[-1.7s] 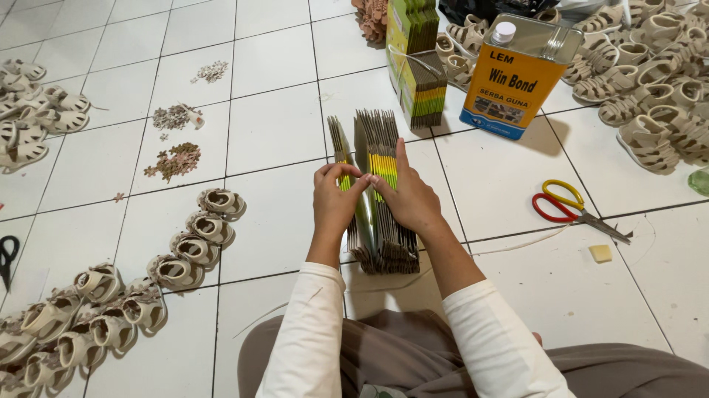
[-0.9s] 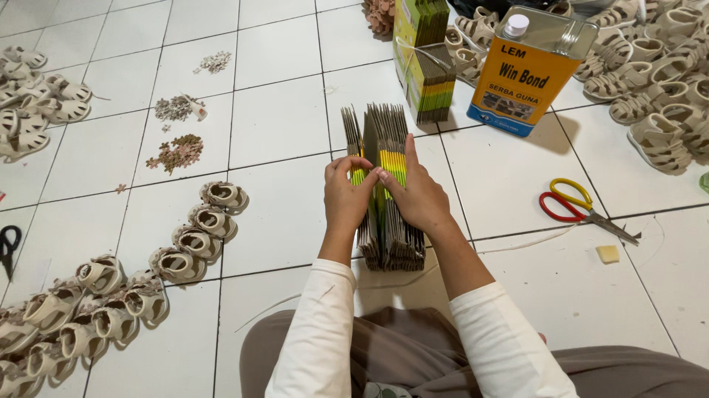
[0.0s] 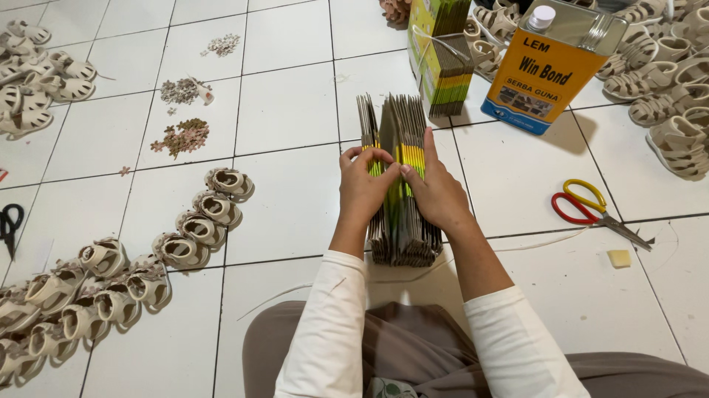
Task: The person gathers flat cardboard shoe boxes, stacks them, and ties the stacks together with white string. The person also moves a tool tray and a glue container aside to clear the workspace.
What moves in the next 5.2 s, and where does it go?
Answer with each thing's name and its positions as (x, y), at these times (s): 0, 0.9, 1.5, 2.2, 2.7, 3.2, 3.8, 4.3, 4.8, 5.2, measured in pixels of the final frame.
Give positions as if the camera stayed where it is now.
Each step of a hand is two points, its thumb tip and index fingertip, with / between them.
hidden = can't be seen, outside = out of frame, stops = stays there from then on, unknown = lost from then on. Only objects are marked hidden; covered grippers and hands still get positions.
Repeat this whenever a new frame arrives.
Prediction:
left hand: (397, 164)/(387, 160) (402, 160)/(396, 157) (404, 159)/(397, 156) (401, 161)/(396, 155) (403, 160)/(394, 157) (399, 160)/(397, 158) (406, 157)/(399, 156) (411, 158)/(402, 156) (418, 159)/(409, 159) (419, 157)/(414, 156)
right hand: (402, 168)/(434, 128) (410, 163)/(434, 126) (413, 164)/(434, 126) (408, 165)/(426, 127) (410, 166)/(425, 129) (408, 165)/(423, 127) (414, 162)/(424, 130) (418, 163)/(427, 129) (424, 163)/(432, 128) (424, 162)/(429, 128)

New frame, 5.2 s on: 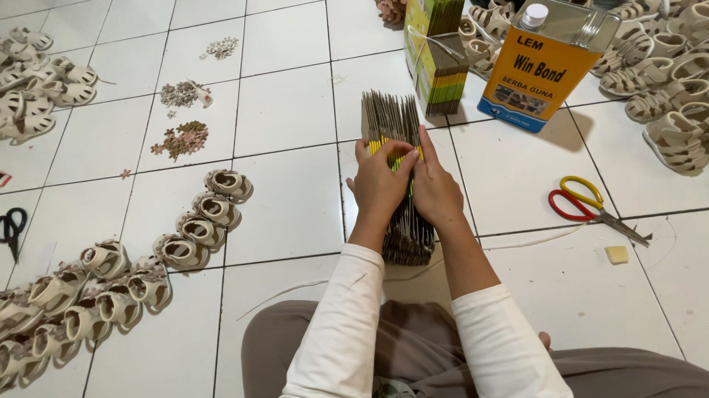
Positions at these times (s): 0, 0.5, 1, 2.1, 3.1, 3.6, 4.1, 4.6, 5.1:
stack of flat green-yellow shoe boxes: (400, 179) (400, 178) (403, 179) (400, 180) (423, 195) (450, 198) (435, 225) (440, 216) (440, 216)
white string: (530, 242) (530, 242) (530, 242) (530, 242) (530, 242) (402, 275) (382, 271) (487, 235) (374, 246)
left hand: (414, 154)/(408, 154) (407, 158)/(403, 149) (416, 155)/(408, 152) (410, 170)/(371, 141) (373, 243)/(357, 201) (387, 251)/(382, 252) (384, 267)/(378, 266) (373, 259)/(364, 264) (356, 245)/(342, 263)
right hand: (419, 160)/(424, 126) (420, 163)/(420, 128) (423, 166)/(427, 138) (445, 188)/(436, 177) (479, 231)/(477, 176) (502, 211)/(490, 212) (479, 260)/(471, 262) (507, 238)/(505, 232) (483, 226)/(477, 230)

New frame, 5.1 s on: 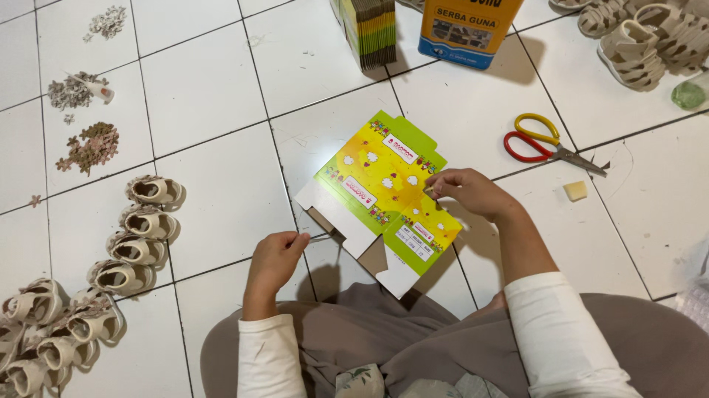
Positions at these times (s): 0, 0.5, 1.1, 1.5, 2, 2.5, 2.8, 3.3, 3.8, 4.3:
white string: (319, 237) (310, 236) (364, 220) (402, 194) (409, 198) (417, 195) (415, 199) (414, 196) (413, 199) (415, 193)
left hand: (305, 234)/(294, 255) (288, 234)/(281, 257) (436, 176)/(430, 176) (402, 162)/(403, 188) (389, 168)/(394, 177) (406, 192)/(404, 191) (410, 190)/(399, 200) (409, 192)/(400, 202) (410, 191)/(397, 202) (408, 179)/(406, 181)
right hand: (437, 186)/(432, 191) (416, 189)/(417, 180) (425, 183)/(413, 180) (416, 199)/(415, 196) (417, 184)/(418, 186) (419, 195)/(422, 198) (418, 196)/(422, 202) (424, 196)/(424, 186) (419, 196)/(422, 205) (422, 185)/(416, 191)

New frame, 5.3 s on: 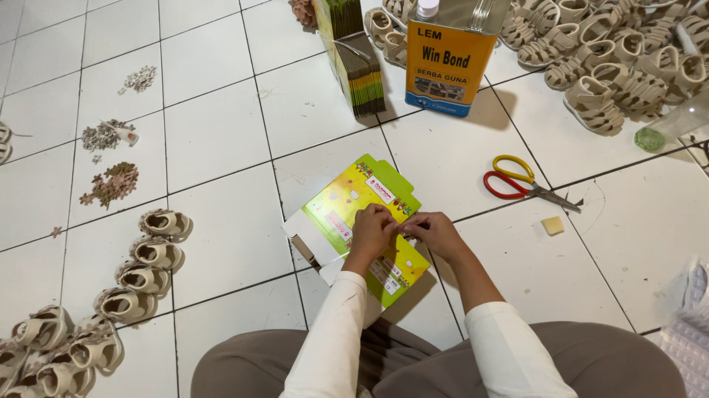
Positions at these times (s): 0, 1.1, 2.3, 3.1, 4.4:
stack of flat green-yellow shoe boxes: (359, 230) (359, 234) (309, 62) (307, 45) (307, 45)
white string: (398, 229) (385, 234) (302, 73) (312, 67) (312, 67)
left hand: (395, 225)/(391, 222) (371, 219)/(373, 220) (313, 232)/(314, 227) (374, 230)/(371, 216) (494, 52)/(461, 16)
right hand: (405, 227)/(402, 227) (413, 234)/(417, 243) (307, 87)/(325, 58) (500, 186)/(506, 149) (565, 220)/(579, 199)

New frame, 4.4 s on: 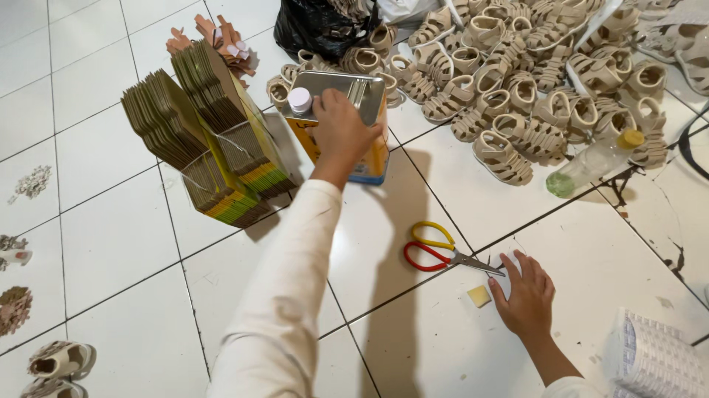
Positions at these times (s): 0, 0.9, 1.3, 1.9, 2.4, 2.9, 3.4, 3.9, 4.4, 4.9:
orange Win Bond glue can: (341, 127) (291, 136) (291, 135) (289, 138) (290, 139) (290, 139) (289, 137) (286, 130) (289, 129) (293, 135)
long white sticker label sheet: (659, 356) (659, 356) (659, 356) (659, 356) (659, 356) (607, 376) (476, 120) (432, 72) (479, 15) (537, 24)
left hand: (382, 127)/(340, 95) (273, 147)/(272, 102) (260, 149)/(267, 103) (268, 145)/(269, 108) (279, 148)/(271, 114) (280, 152)/(290, 104) (295, 143)/(304, 108) (289, 140)/(303, 111) (287, 153)/(300, 112) (278, 134)/(296, 106)
right hand: (493, 282)/(503, 257) (495, 278)/(500, 259) (490, 280)/(488, 258) (491, 280)/(488, 258) (678, 311)/(702, 306) (602, 351)/(652, 350) (486, 136)/(492, 124) (453, 55)/(449, 32) outside outside

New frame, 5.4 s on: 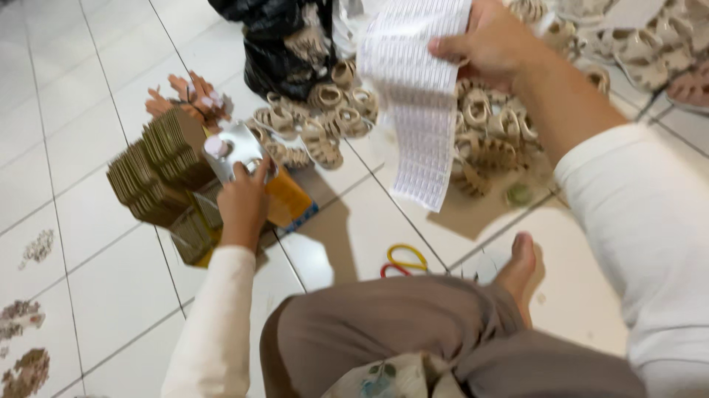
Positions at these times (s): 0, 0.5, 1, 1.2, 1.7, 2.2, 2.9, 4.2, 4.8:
orange Win Bond glue can: (264, 179) (265, 167) (257, 166) stops
long white sticker label sheet: (419, 83) (359, 8) (389, 85) (371, 117) (410, 155) (420, 168) (439, 211) (430, 220) (440, 232)
partly used white sticker label sheet: hidden hidden hidden hidden (376, 127) (359, 178) (366, 239) (365, 227) (365, 227)
left hand: (261, 187)/(267, 155) (261, 186)/(270, 150) (316, 206)/(293, 198) (311, 168)/(314, 164) (311, 229)/(306, 222) (290, 246)/(287, 239) (323, 267)/(311, 271) (355, 243)/(369, 234) (407, 237)/(399, 230)
right hand: (434, 44)/(429, 28) (380, 2)/outside (383, 33)/(388, 28) (371, 41)/(367, 42) (448, 114)/(430, 108) (452, 134)/(433, 119) (432, 177)/(427, 177) (426, 216)/(422, 211) (426, 219)/(410, 187)

